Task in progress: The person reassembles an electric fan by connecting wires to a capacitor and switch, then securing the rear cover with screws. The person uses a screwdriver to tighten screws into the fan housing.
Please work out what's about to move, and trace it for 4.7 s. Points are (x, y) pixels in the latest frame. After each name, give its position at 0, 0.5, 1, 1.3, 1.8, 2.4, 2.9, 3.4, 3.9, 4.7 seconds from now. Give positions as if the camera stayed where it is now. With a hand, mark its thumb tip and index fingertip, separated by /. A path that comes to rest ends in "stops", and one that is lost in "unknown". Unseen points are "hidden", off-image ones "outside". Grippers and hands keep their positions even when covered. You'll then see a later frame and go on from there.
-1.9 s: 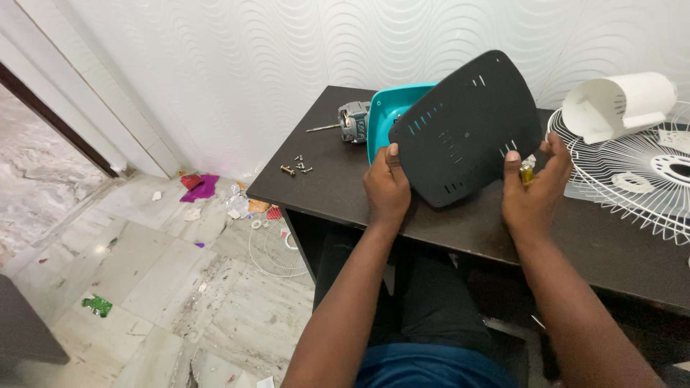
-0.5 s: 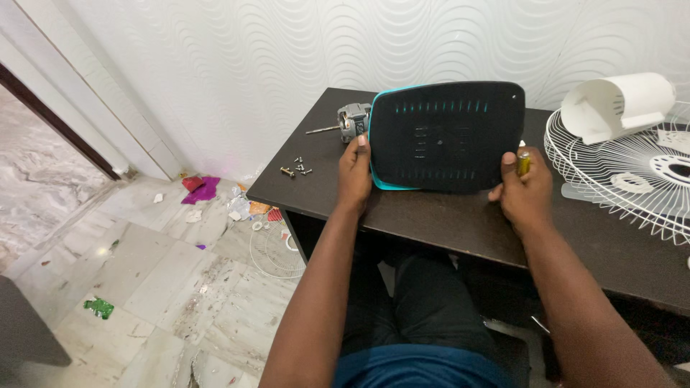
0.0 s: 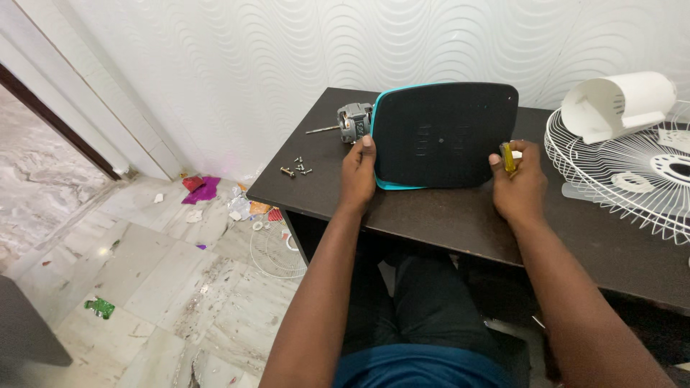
black vented base cover: (444, 136) (448, 137) (449, 159) (455, 131) (447, 140) (448, 136) (444, 147) (440, 137) (439, 137) (434, 133)
teal fan base housing: (379, 98) (434, 91) (434, 91) (434, 91) (434, 91) (434, 91) (430, 92) (424, 82) stops
yellow-handled screwdriver: (508, 158) (529, 165) (521, 184) (494, 184) (523, 171) (504, 168) (511, 154) (507, 141) (511, 143) (502, 142)
left hand: (368, 137)/(378, 138) (364, 140)/(358, 122) (383, 154)/(378, 146) (378, 154)/(376, 150) (396, 157)/(384, 145) (383, 148)/(378, 150) (386, 144)/(362, 129) (387, 141)/(363, 127) (386, 143)/(364, 130) (387, 139)/(376, 142)
right hand: (493, 158)/(512, 149) (514, 153)/(520, 153) (510, 167)/(537, 147) (468, 177)/(482, 170) (503, 154)/(514, 151) (477, 163)/(511, 142) (476, 152)/(510, 125) (475, 146)/(503, 138) (493, 138)/(500, 140) (481, 135)/(501, 125)

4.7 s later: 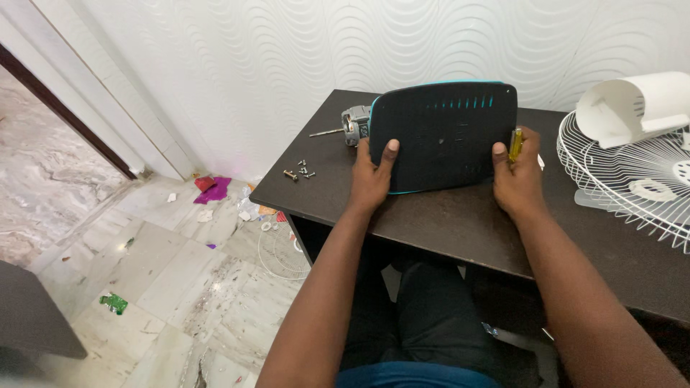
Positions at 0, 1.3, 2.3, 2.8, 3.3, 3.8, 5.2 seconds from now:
yellow-handled screwdriver: (515, 147) (511, 149) (507, 155) stops
small silver screw: hidden hidden hidden (305, 168) (371, 176) (471, 186) (471, 185)
left hand: (394, 143)/(383, 145) (385, 140)/(383, 136) (298, 164)/(295, 160) (305, 166)/(302, 167) (370, 169)/(368, 164) (472, 187)/(467, 178) (475, 186)/(468, 187)
right hand: (492, 139)/(514, 128) (486, 149)/(491, 154) (480, 153)/(496, 152) (479, 153)/(495, 154) (482, 152)/(497, 151) (482, 153)/(496, 159) (480, 154)/(495, 161)

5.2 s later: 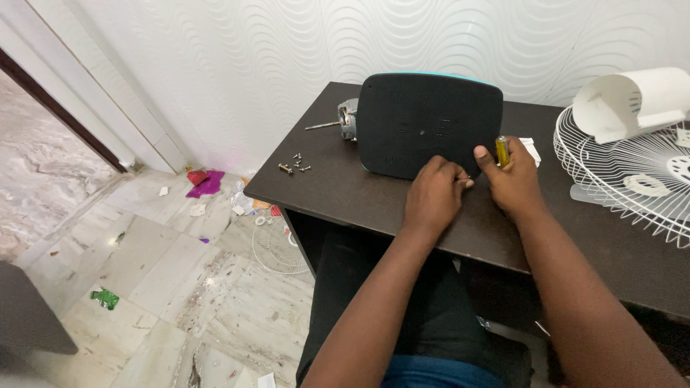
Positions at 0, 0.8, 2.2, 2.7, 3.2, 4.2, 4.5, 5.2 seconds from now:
left hand: (471, 181)/(464, 182) (476, 178)/(465, 178) (474, 180)/(465, 178) (473, 180)/(463, 179) (474, 180)/(463, 179) (424, 147)/(410, 133) (371, 126)/(367, 130) (377, 130)/(379, 130)
right hand: (476, 148)/(490, 156) (474, 149)/(490, 154) (477, 147)/(491, 155) (476, 148)/(490, 152) (477, 148)/(492, 152) (479, 148)/(492, 144) (480, 148)/(492, 144) (491, 142)/(501, 141)

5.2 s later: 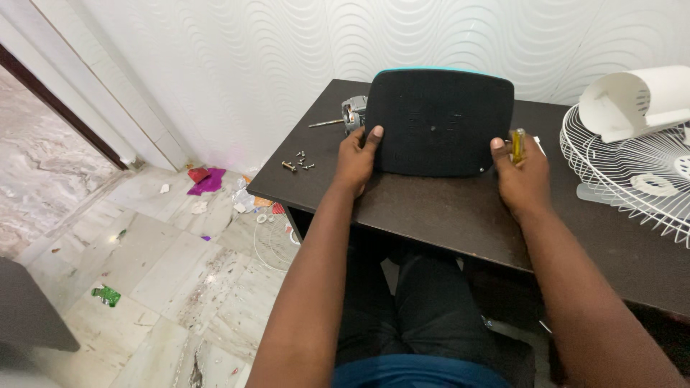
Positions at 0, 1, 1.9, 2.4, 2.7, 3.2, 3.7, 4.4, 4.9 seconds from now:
teal fan base housing: (442, 69) (430, 66) (430, 66) (429, 66) (429, 67) (425, 66) stops
yellow-handled screwdriver: (517, 148) (512, 188) (516, 188) (514, 185) (512, 184) (512, 182) (512, 180) (511, 177) (509, 173)
right hand: (494, 140)/(505, 139) (505, 190)/(516, 181) (511, 190)/(521, 181) (509, 190)/(518, 182) (506, 188)/(516, 181) (502, 182)/(520, 180) (503, 183)/(523, 188) (506, 188)/(525, 192) (506, 180)/(521, 174)

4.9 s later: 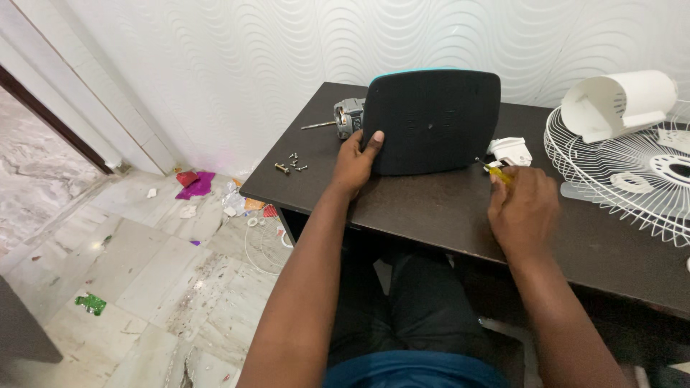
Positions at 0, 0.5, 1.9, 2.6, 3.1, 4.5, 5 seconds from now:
yellow-handled screwdriver: (497, 172) (499, 172) (497, 175) (495, 175) (494, 182) (404, 167) (392, 173)
small silver screw: (477, 160) (477, 157) (477, 157) (469, 158) (462, 149) stops
left hand: (381, 132)/(379, 132) (380, 132)/(379, 131) (380, 132)/(383, 136) (369, 127)/(371, 125) (366, 136)/(351, 130) (374, 168)/(368, 154) (373, 164)/(375, 163)
right hand: (494, 180)/(509, 173) (494, 181)/(510, 168) (492, 178)/(512, 191) (489, 182)/(508, 184) (484, 180)/(499, 187) (393, 172)/(387, 161) (378, 169)/(381, 163)

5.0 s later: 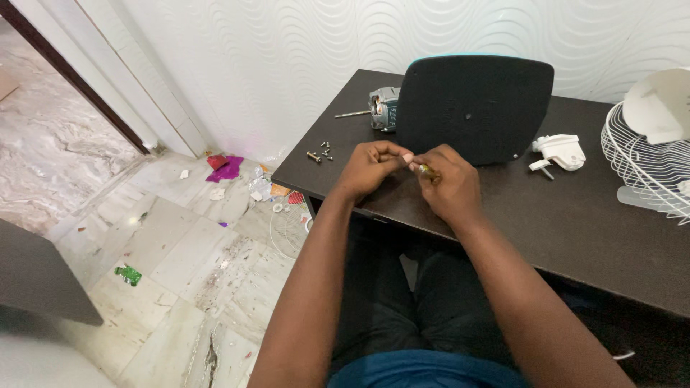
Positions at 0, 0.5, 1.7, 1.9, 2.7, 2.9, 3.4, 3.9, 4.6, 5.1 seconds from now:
black vented base cover: (472, 111) (474, 111) (480, 110) (480, 110) (480, 110) (483, 108) (484, 110) stops
yellow-handled screwdriver: (426, 170) (426, 167) (418, 168) (419, 170) (474, 162) (472, 173) (464, 176) (473, 174) (459, 181) (452, 183)
left hand: (406, 159)/(407, 158) (408, 133)/(404, 135) (421, 141)/(413, 148) (421, 142)/(414, 148) (422, 140)/(403, 139) (422, 140)/(406, 140) (422, 138)/(405, 137) (426, 132)/(408, 138) (428, 130)/(417, 149) (430, 131)/(418, 153)
right hand: (412, 165)/(415, 159) (418, 166)/(419, 161) (418, 166)/(430, 169) (419, 170)/(429, 168) (462, 142)/(458, 158) (485, 145)/(470, 167) (454, 164)/(460, 169) (453, 163)/(463, 175) (450, 181)/(456, 173) (444, 182)/(449, 173)

